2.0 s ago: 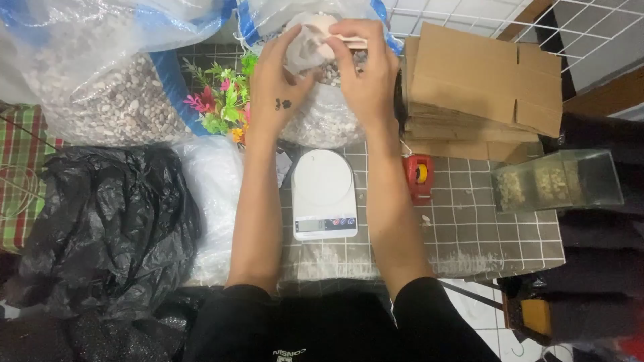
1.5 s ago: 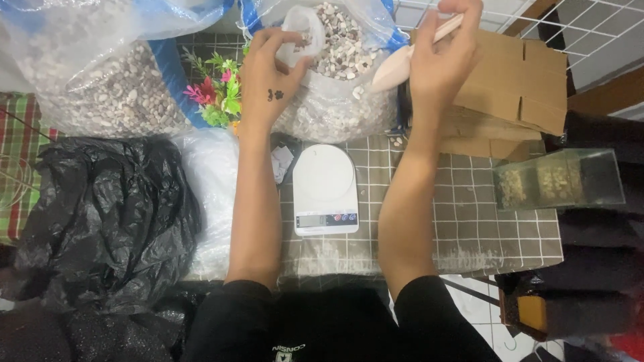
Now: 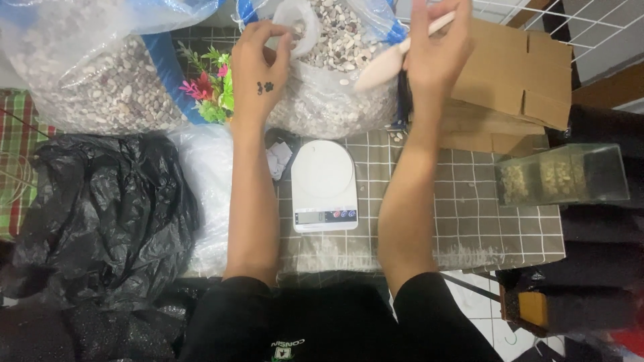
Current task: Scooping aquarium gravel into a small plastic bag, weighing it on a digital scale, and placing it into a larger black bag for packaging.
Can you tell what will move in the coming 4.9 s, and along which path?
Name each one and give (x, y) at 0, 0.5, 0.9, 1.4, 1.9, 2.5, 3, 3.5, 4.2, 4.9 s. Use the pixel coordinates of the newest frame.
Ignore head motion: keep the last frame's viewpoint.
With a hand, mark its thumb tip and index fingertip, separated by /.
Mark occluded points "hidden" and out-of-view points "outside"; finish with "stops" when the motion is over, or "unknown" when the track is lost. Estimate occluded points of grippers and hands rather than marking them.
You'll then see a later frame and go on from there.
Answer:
pale pink plastic scoop: (392, 60) (390, 33) (357, 35) (371, 37) (353, 20) (351, 13) (368, 32) (364, 36) (333, 17) (378, 27)
small clear plastic bag: (295, 27) (292, 27) (293, 27) (300, 33) (307, 37) (274, 22) (279, 23) (302, 31) (312, 31) (309, 28)
left hand: (286, 35)/(294, 38) (275, 39)/(283, 13) (284, 38)/(284, 11) (291, 36)/(292, 12) (296, 40)/(297, 13) (259, 19)/outside (271, 29)/outside (291, 49)/(292, 4) (301, 31)/outside (307, 34)/outside
right hand: outside/(427, 16) outside (378, 10)/(380, 14) (404, 13)/(407, 12) (378, 8)/outside (371, 12)/(372, 6) (390, 14)/(389, 1) (398, 19)/(399, 14) (347, 13)/outside (400, 9)/(400, 5)

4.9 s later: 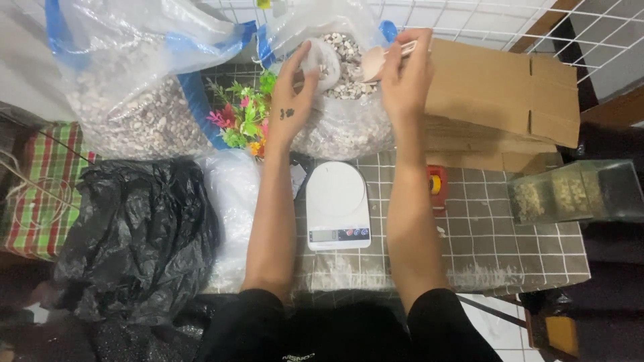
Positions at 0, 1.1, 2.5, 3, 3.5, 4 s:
pale pink plastic scoop: (380, 60) (382, 56) (360, 77) (364, 71) (372, 51) (334, 56)
small clear plastic bag: (319, 64) (316, 65) (309, 64) (304, 62) (310, 67) (316, 63)
left hand: (317, 69)/(309, 41) (311, 71)/(304, 41) (306, 67)/(289, 38) (300, 67)/(287, 36) (307, 71)/(297, 42) (314, 71)/(304, 40)
right hand: (399, 44)/(399, 41) (417, 43)/(417, 46) (387, 45)/(391, 51) (396, 52)/(399, 47) (412, 44)/(416, 33) (337, 61)/(330, 51)

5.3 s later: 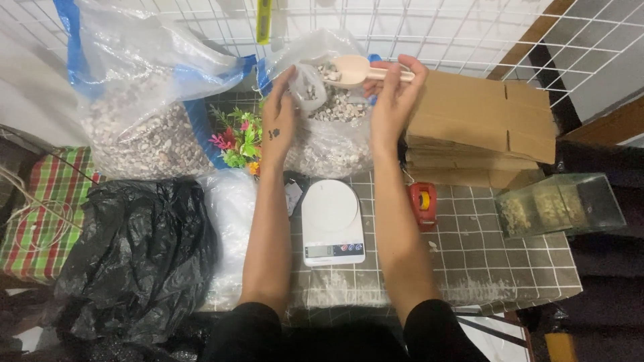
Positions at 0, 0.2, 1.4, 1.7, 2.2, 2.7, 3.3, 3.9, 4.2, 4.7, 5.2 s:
pale pink plastic scoop: (361, 71) (328, 81) (354, 90) (350, 93) (361, 81) (337, 79) (350, 76) (312, 87) (337, 89) (346, 94) (361, 88)
small clear plastic bag: (308, 88) (310, 88) (297, 82) (291, 81) (306, 87) (310, 93) (307, 86) (269, 74) (272, 72) (302, 83) (299, 84)
left hand: (288, 94)/(293, 67) (303, 109)/(296, 66) (304, 95)/(301, 91) (300, 91)/(297, 87) (305, 108)/(307, 105) (315, 111)/(306, 72) (308, 103)/(309, 90) (265, 83)/(263, 83) (266, 83)/(263, 85) (299, 102)/(297, 89) (288, 87)/(285, 66)
right hand: (395, 67)/(397, 59) (339, 82)/(338, 70) (371, 76)/(370, 59) (372, 81)/(373, 79) (391, 75)/(396, 65) (357, 71)/(357, 59) (363, 78)/(375, 51) (328, 88)/(330, 71) (356, 81)/(355, 66) (371, 75)/(370, 80) (382, 67)/(392, 52)

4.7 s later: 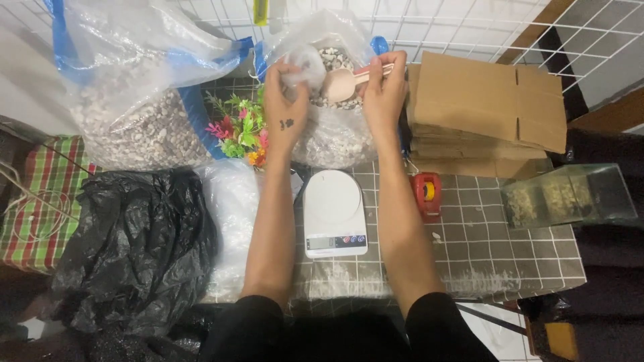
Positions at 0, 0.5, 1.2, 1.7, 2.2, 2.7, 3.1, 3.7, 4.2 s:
pale pink plastic scoop: (350, 80) (366, 74) (360, 74) (329, 66) (360, 59) (344, 56) (348, 79) (355, 79) (355, 60)
left hand: (300, 89)/(298, 74) (288, 72)/(285, 50) (294, 75)/(288, 49) (300, 87)/(295, 46) (296, 86)/(279, 44) (297, 85)/(279, 44) (290, 81)/(276, 46) (286, 73)/(274, 45) (281, 72)/(280, 46)
right hand: (377, 59)/(376, 65) (389, 51)/(400, 34) (391, 58)/(388, 49) (335, 66)/(336, 50) (379, 57)/(386, 36) (358, 72)/(354, 45) (361, 65)/(359, 52) (382, 67)/(390, 52) (394, 50)/(399, 38)

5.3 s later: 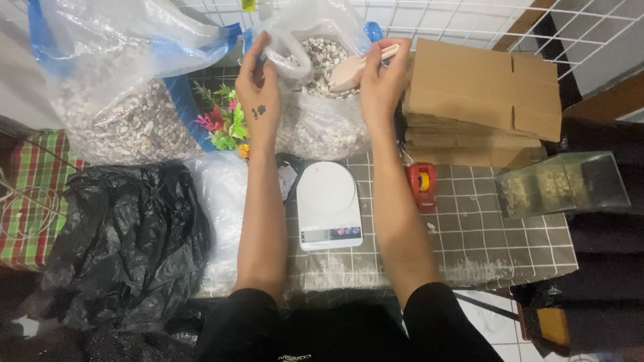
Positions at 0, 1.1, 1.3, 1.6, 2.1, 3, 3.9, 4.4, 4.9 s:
pale pink plastic scoop: (355, 67) (352, 41) (310, 49) (351, 43) (343, 64) (372, 59) (322, 42) (334, 51) (345, 68)
small clear plastic bag: (288, 57) (295, 57) (294, 58) (288, 56) (274, 53) (286, 49) (301, 54) (284, 51) (270, 48)
left hand: (268, 64)/(265, 34) (285, 76)/(275, 30) (299, 70)/(278, 27) (307, 81)/(293, 44) (281, 63)/(282, 65) (292, 58)/(290, 66) (285, 65)/(290, 33) (280, 65)/(258, 21) (266, 60)/(246, 22)
right hand: (378, 46)/(378, 50) (387, 36)/(390, 27) (319, 57)/(315, 43) (370, 40)/(380, 21) (364, 47)/(358, 49) (407, 45)/(403, 43) (333, 52)/(330, 40) (357, 44)/(350, 38) (373, 41)/(366, 42)

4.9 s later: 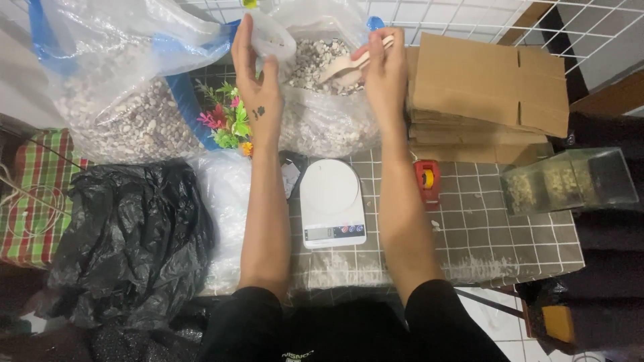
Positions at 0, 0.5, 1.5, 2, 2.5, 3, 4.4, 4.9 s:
pale pink plastic scoop: (348, 64) (353, 67) (349, 36) (317, 36) (367, 49) (361, 67) (332, 40) (343, 34)
small clear plastic bag: (272, 44) (295, 47) (309, 54) (304, 55) (297, 55) (297, 66) (305, 52) (304, 51)
left hand: (268, 57)/(247, 19) (286, 64)/(274, 22) (299, 66)/(296, 27) (290, 64)/(286, 25) (276, 53)/(274, 36) (283, 73)/(296, 63) (305, 77)/(291, 26) (303, 77)/(288, 25)
right hand: (376, 36)/(369, 38) (382, 42)/(380, 42) (387, 27)/(380, 23) (333, 55)/(324, 40) (387, 30)/(390, 26) (389, 38)/(386, 38) (344, 46)/(345, 35) (366, 35)/(367, 28)

